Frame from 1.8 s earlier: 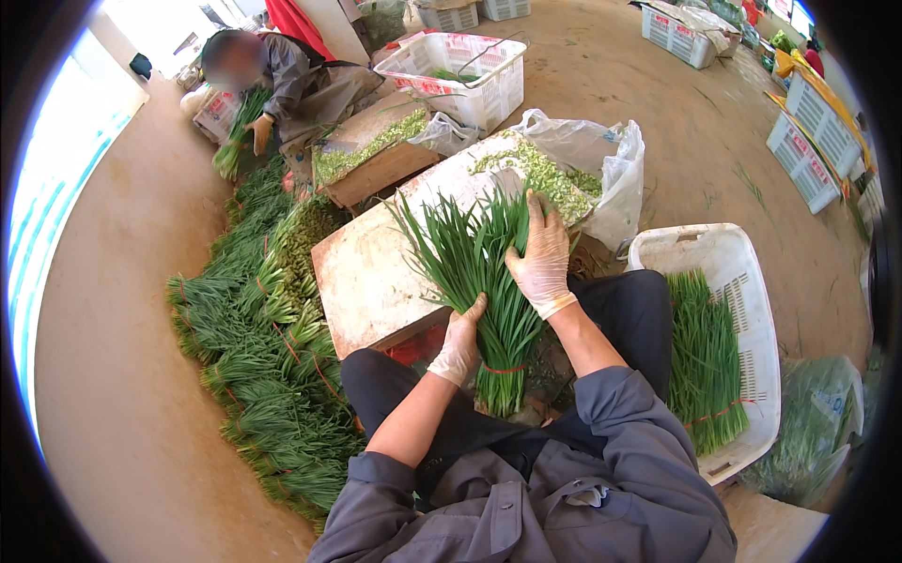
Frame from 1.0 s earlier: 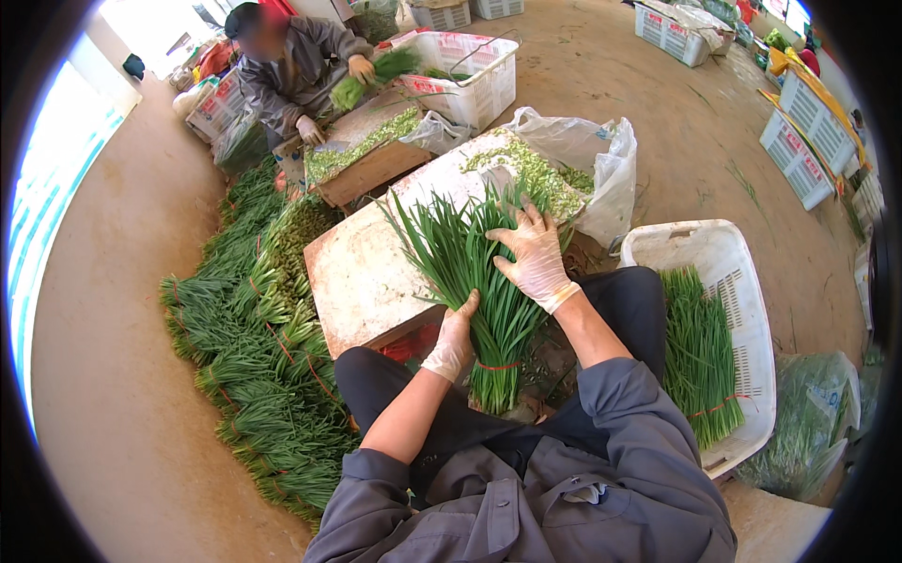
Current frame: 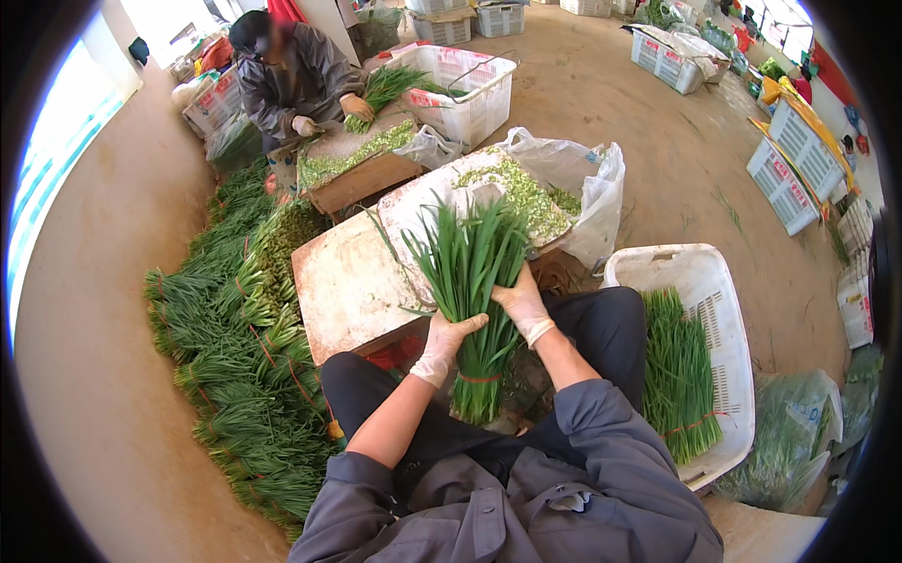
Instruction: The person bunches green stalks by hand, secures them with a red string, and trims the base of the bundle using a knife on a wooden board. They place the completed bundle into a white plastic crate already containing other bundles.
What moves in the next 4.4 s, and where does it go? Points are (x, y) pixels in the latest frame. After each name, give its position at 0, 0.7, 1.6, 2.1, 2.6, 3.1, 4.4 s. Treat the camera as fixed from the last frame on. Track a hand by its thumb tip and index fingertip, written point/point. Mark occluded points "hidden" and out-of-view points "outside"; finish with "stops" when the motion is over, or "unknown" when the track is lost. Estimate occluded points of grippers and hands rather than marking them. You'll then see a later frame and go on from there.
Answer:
trimmed bundle of green stalks with red tie: (476, 307) (474, 308) (474, 300) (422, 291) (443, 306) (457, 318) (473, 320)
left hand: (481, 314)/(472, 299) (446, 298)/(449, 289) (444, 296)/(443, 285) (376, 290)/(398, 277) (411, 293)/(434, 282) (429, 289)/(458, 285) (470, 328)/(466, 284)
right hand: (481, 286)/(499, 254) (493, 281)/(502, 256) (546, 240)/(547, 237) (515, 298)/(532, 250) (481, 326)/(458, 306) (482, 353)/(458, 338) (474, 331)/(473, 296)

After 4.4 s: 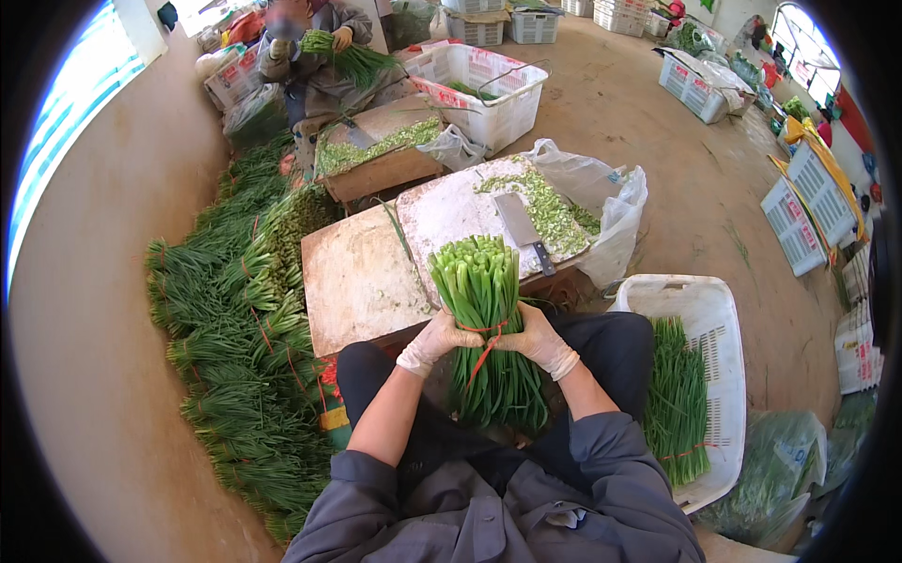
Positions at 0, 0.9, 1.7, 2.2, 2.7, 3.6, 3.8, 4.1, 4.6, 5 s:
loose green stalks: hidden hidden (612, 187) (539, 284) (597, 252) (553, 241) (543, 239) (528, 235) (655, 119) (611, 162)
left hand: (486, 338)/(485, 293) (496, 331)/(491, 297) (495, 327)/(492, 298) (495, 330)/(494, 304) (504, 329)/(496, 296) (511, 319)/(481, 301) (513, 320)/(481, 300) (514, 323)/(482, 298) (508, 326)/(482, 302) (505, 330)/(481, 304)
right hand: (490, 342)/(491, 306) (509, 295)/(524, 289) (658, 187)/(651, 186) (514, 284)/(523, 285) (660, 176)/(649, 181) (475, 292)/(483, 283) (478, 288)/(491, 283) (542, 198)/(550, 200) (659, 54)/(662, 59) (606, 154)/(617, 162)

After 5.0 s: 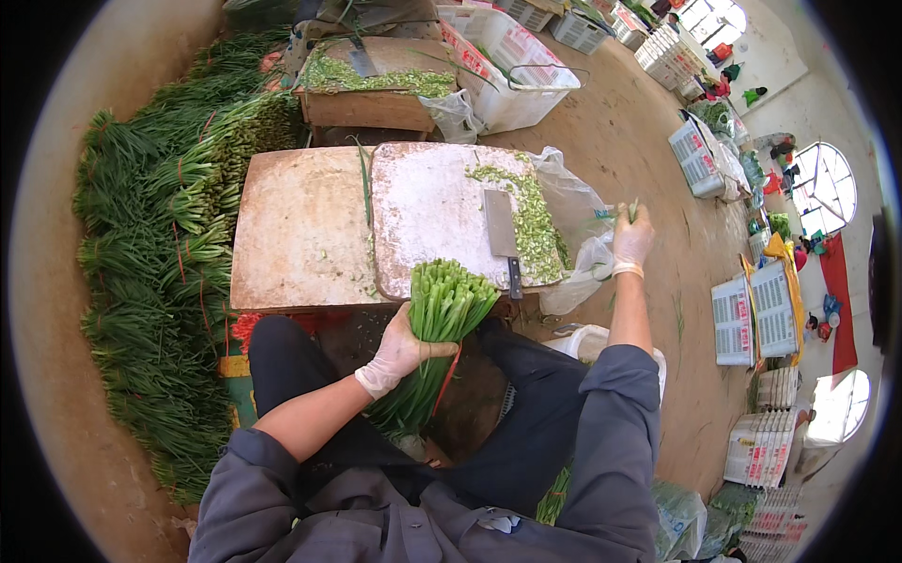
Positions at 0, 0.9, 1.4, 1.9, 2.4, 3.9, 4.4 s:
trimmed bundle of green stalks with red tie: (434, 342) (436, 349) (439, 338) (474, 359) (478, 361) (459, 358) (451, 356)
left hand: (456, 347)/(434, 305) (471, 350)/(445, 306) (472, 344)/(447, 290) (483, 358)/(468, 305) (485, 355)/(477, 335) (452, 385)/(458, 330) (443, 379)/(451, 332)
right hand: (624, 203)/(629, 215) (470, 310)/(451, 298) (530, 321)/(548, 283) (465, 353)/(493, 315) (463, 360)/(492, 325) (468, 361)/(513, 315) (494, 336)/(504, 334)

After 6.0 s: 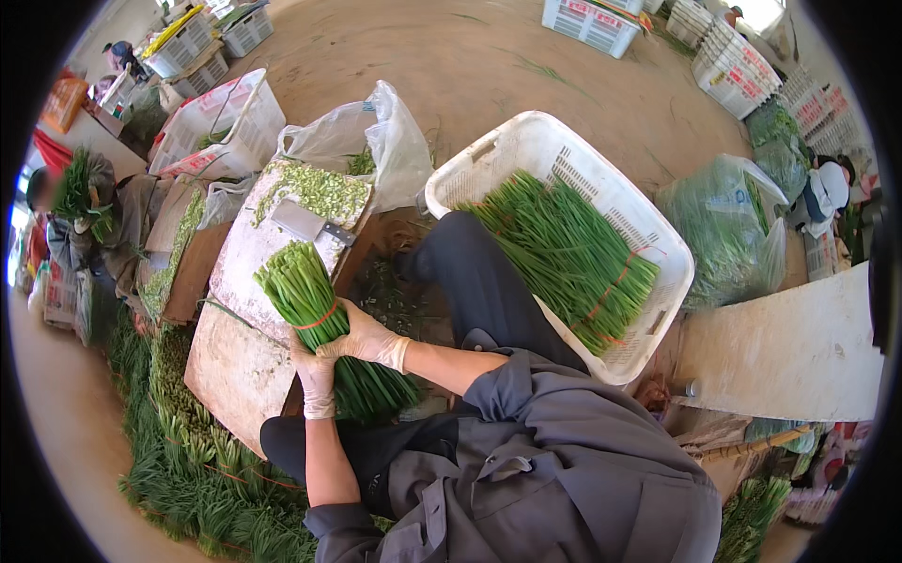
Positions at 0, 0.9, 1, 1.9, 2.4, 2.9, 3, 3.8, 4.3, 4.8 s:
trimmed bundle of green stalks with red tie: (330, 335) (583, 148) (609, 163) (518, 256) (523, 262) (524, 259) (522, 257) stops
left hand: (342, 338)/(309, 310) (334, 341)/(327, 327) (320, 342)/(316, 331) (323, 350)/(323, 344) (340, 340)/(342, 335) (330, 341)/(333, 334) (329, 341)/(331, 335) (327, 343)/(331, 336) (321, 346)/(328, 343) (319, 347)/(326, 344)
right hand: (317, 353)/(322, 300) (650, 127)/(630, 114) (664, 141)/(651, 132) (499, 231)/(514, 217) (494, 244)/(506, 228) (500, 258)/(525, 223) (514, 281)/(538, 237) (597, 257)/(598, 255) (595, 296)/(592, 299) (610, 264)/(609, 266)

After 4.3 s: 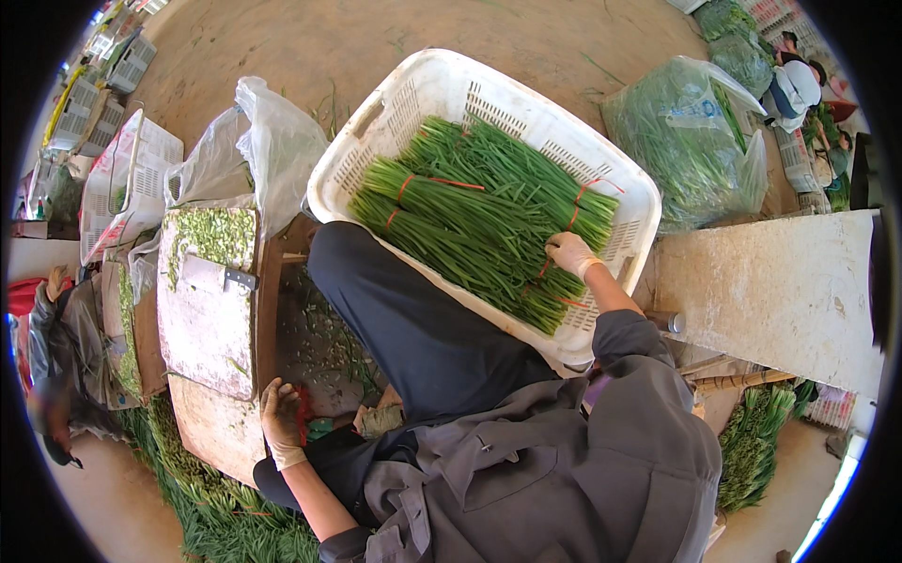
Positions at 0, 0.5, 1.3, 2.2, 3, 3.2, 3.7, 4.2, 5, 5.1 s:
left hand: (271, 389)/(277, 381) (270, 389)/(277, 381) (282, 395)/(284, 388) (297, 383)/(298, 377) (299, 404)/(298, 398) (302, 407)/(300, 400) (305, 399)/(304, 392) (294, 401)/(291, 400) (290, 529)/(289, 526) (326, 533)/(324, 531)
right hand: (548, 248)/(545, 249) (559, 207)/(558, 208) (380, 114)/(383, 109) (506, 254)/(508, 245) (366, 201)/(372, 194) (366, 197)/(372, 194) (276, 149)/(278, 149) (258, 247)/(246, 228) (271, 389)/(231, 377) (270, 384)/(229, 375)

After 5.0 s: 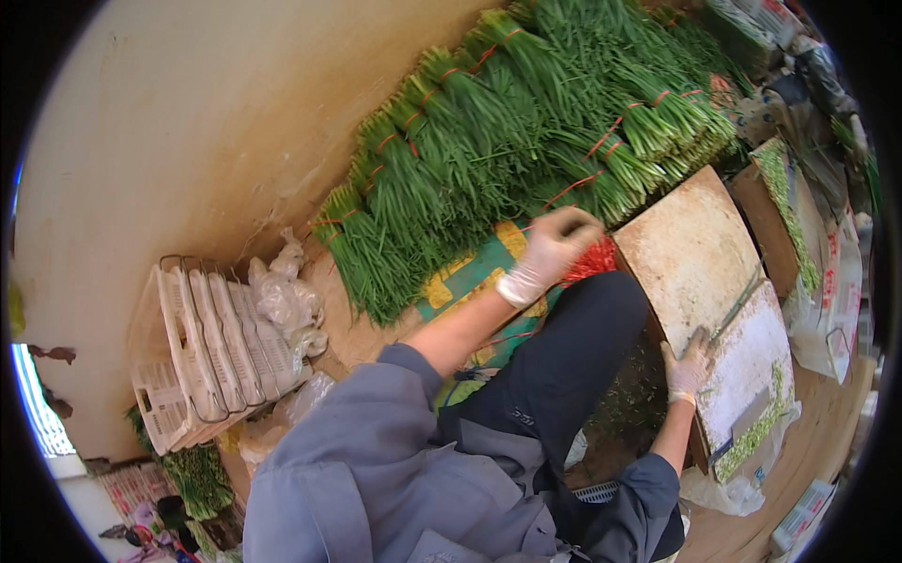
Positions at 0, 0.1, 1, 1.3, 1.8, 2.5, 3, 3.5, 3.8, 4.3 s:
untrimmed bundle of green stalks with red tie: (361, 260) (361, 260) (357, 258) (368, 256) (368, 259) (794, 345) outside (738, 506) (742, 507) (776, 454)
long single green leaf: hidden hidden hidden hidden hidden hidden hidden (751, 443) (738, 466) (608, 470)
left hand: (588, 236)/(588, 230) (522, 225)/(522, 219) (355, 267)/(367, 272) (353, 255)/(365, 260) (453, 235)/(458, 227) (617, 252)/(634, 195) (685, 432)/(707, 401) (692, 433)/(702, 405) (703, 431)/(714, 409) (748, 296)/(750, 289)
right hand: (663, 346)/(703, 325) (666, 351)/(705, 327) (667, 357)/(707, 335) (663, 353)/(702, 331) (665, 351)/(694, 329) (746, 411)/(751, 371) (723, 484)/(737, 461) (706, 435)/(715, 414) (730, 452)/(738, 435) (650, 435)/(655, 427)

